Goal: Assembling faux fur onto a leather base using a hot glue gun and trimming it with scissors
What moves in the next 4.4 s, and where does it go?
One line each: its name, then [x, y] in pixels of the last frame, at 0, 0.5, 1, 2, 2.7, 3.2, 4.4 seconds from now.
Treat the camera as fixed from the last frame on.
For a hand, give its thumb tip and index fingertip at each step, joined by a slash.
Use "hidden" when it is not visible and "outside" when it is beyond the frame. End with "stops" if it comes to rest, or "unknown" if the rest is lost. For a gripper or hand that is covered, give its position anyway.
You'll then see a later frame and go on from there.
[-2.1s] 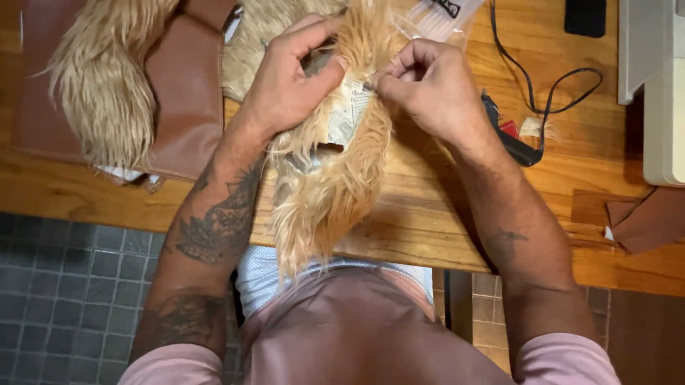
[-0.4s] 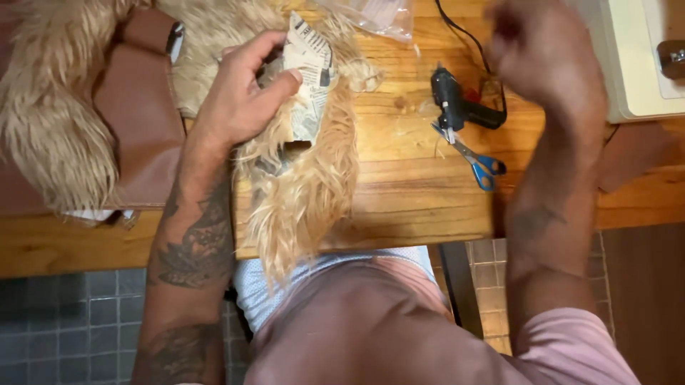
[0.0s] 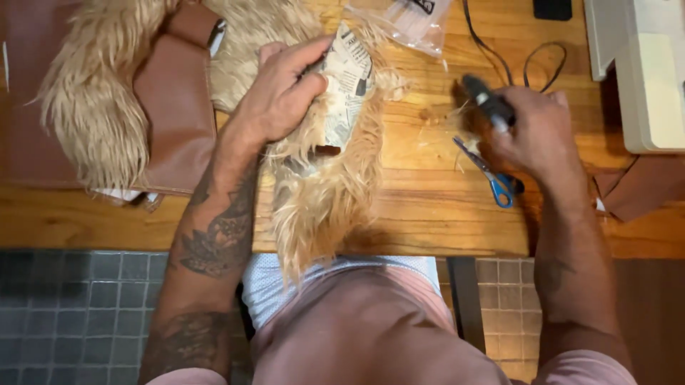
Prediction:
black hot glue gun: [490, 105] [418, 84] [383, 83] [388, 73] [385, 86] [401, 85] [412, 93]
left hand: [319, 79]/[334, 36] [313, 71]/[339, 37] [314, 74]/[338, 58] [313, 75]/[340, 70] [315, 74]/[338, 61] [310, 73]/[337, 71] [304, 70]/[330, 79]
right hand: [502, 123]/[496, 105] [416, 103]/[418, 109] [383, 100]/[390, 104] [389, 93]/[415, 84] [395, 101]/[423, 92] [413, 116]/[437, 96] [419, 108]/[445, 102]

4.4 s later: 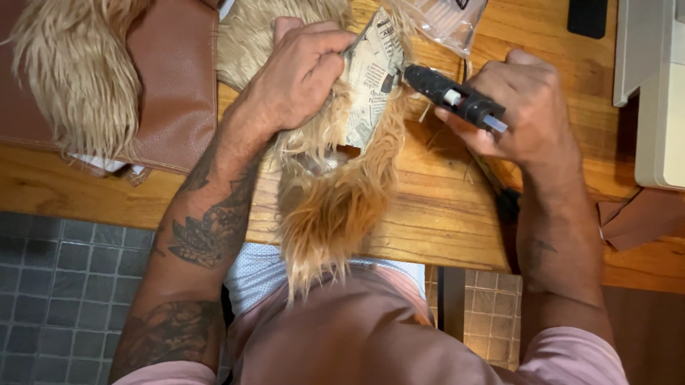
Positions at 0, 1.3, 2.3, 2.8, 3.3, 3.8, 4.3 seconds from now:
black hot glue gun: [454, 96] [458, 84] [468, 75] [468, 77] [422, 59] [431, 51] [442, 57]
left hand: [332, 51]/[356, 65] [333, 49]/[341, 74] [333, 49]/[325, 70] [330, 50]/[354, 63] [332, 43]/[347, 75] [337, 50]/[359, 39] [334, 48]/[360, 40]
right hand: [448, 111]/[476, 107] [444, 53]/[463, 31] [456, 93]/[469, 92] [460, 95]/[486, 92] [409, 74]/[439, 66] [415, 70]/[451, 58] [423, 76]/[469, 68]

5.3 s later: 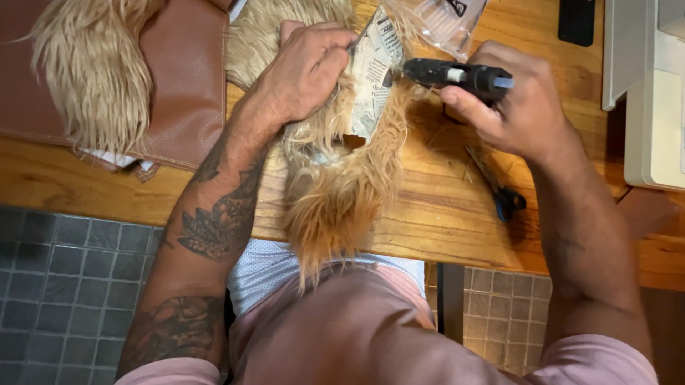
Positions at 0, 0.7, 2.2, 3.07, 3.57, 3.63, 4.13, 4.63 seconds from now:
small blond faux fur strip: [408, 32] [408, 32] [408, 32] [408, 32] [408, 32] [408, 32] [430, 47] [548, 18]
black hot glue gun: [458, 76] [441, 90] [428, 50] [549, 83] [553, 117] stops
left hand: [338, 46]/[336, 78] [337, 46]/[344, 81] [339, 47]/[353, 71] [338, 42]/[356, 34] [337, 46]/[349, 24] [337, 45]/[350, 24] [338, 46]/[349, 27] [334, 45]/[330, 68]
right hand: [446, 92]/[475, 97] [428, 103]/[460, 104] [419, 67]/[449, 69] [555, 94]/[546, 65] [537, 147]/[565, 78] [546, 140]/[566, 57] [425, 70]/[421, 69] outside

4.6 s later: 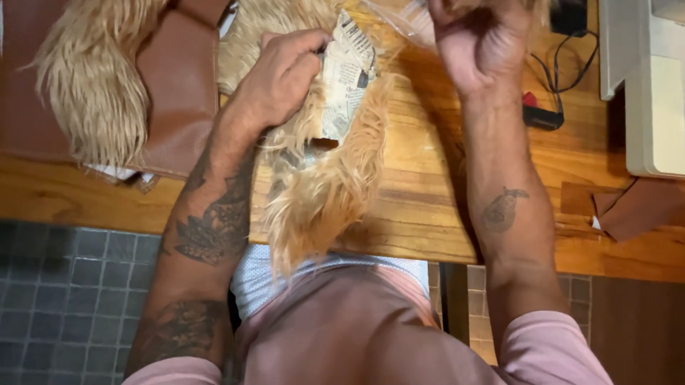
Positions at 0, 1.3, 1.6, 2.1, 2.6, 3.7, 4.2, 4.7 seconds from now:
small blond faux fur strip: [495, 9] [394, 38] [376, 56] [369, 63] [370, 68] [371, 51] [358, 39] [358, 40]
left hand: [311, 50]/[309, 73] [338, 54]/[349, 58] [337, 52]/[344, 66] [336, 50]/[353, 51] [336, 55]/[347, 48] [345, 67]/[324, 87] [349, 64]/[343, 76] [343, 63]/[350, 66]
right hand: outside [380, 22]/[384, 22] [360, 38]/[372, 30] [380, 66]/[386, 51] [380, 80]/[392, 58] [340, 39]/[384, 48] [357, 82]/[365, 72] [374, 100]/[371, 68]

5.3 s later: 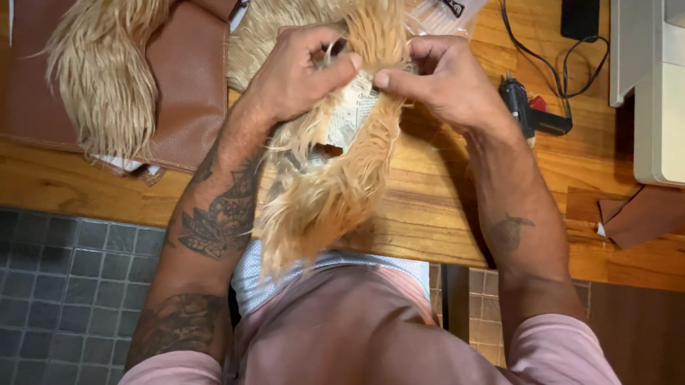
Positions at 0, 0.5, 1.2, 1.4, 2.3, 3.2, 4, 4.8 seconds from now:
fur-covered newspaper form: [332, 158] [329, 162] [383, 140] [420, 125] [383, 195] [357, 193] [367, 193] [385, 192]
small blond faux fur strip: [376, 34] [374, 40] [326, 64] [324, 114] [362, 98] [369, 64] [386, 63] [402, 74]
left hand: [357, 59]/[352, 66] [361, 68]/[334, 82] [338, 110]/[346, 40] [319, 128]/[326, 86] [412, 86]/[420, 66] [387, 88]/[402, 70] [401, 96]/[402, 89] [394, 98]/[390, 92]
right hand: [378, 83]/[382, 74] [369, 91]/[374, 73] [419, 143]/[434, 87] [445, 153]/[451, 116] [423, 157]/[445, 111] [363, 173]/[377, 153] [422, 123]/[442, 134] [423, 77]/[420, 92]

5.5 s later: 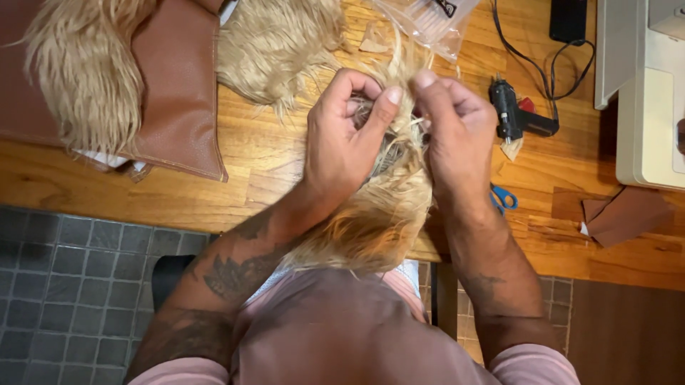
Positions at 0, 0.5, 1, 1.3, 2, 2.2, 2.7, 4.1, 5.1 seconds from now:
fur-covered newspaper form: [377, 198] [375, 193] [375, 192] [374, 194] [374, 201] [374, 202] [372, 200] [367, 206] [365, 214]
small blond faux fur strip: [400, 77] [393, 77] [391, 83] [390, 81] [402, 98] [398, 99] [395, 91] [392, 89] [394, 96]
blue-handled scissors: [499, 198] [499, 198] [499, 198] [499, 198] [499, 198] [482, 176] [486, 184] [441, 163] [436, 158]
left hand: [399, 94]/[384, 102] [374, 94]/[373, 28] [379, 94]/[378, 85] [398, 106]/[376, 92] [403, 118]/[414, 112] [398, 122]/[413, 114] [393, 117]/[371, 80] [390, 126]/[407, 68] [392, 137]/[410, 74]
right hand: [420, 78]/[416, 106] [411, 81]/[418, 107] [404, 83]/[409, 109] [409, 81]/[411, 105] [457, 107]/[456, 97] [498, 187]/[499, 181] [504, 213]/[502, 181] [473, 204]/[439, 164] [471, 187]/[437, 164]

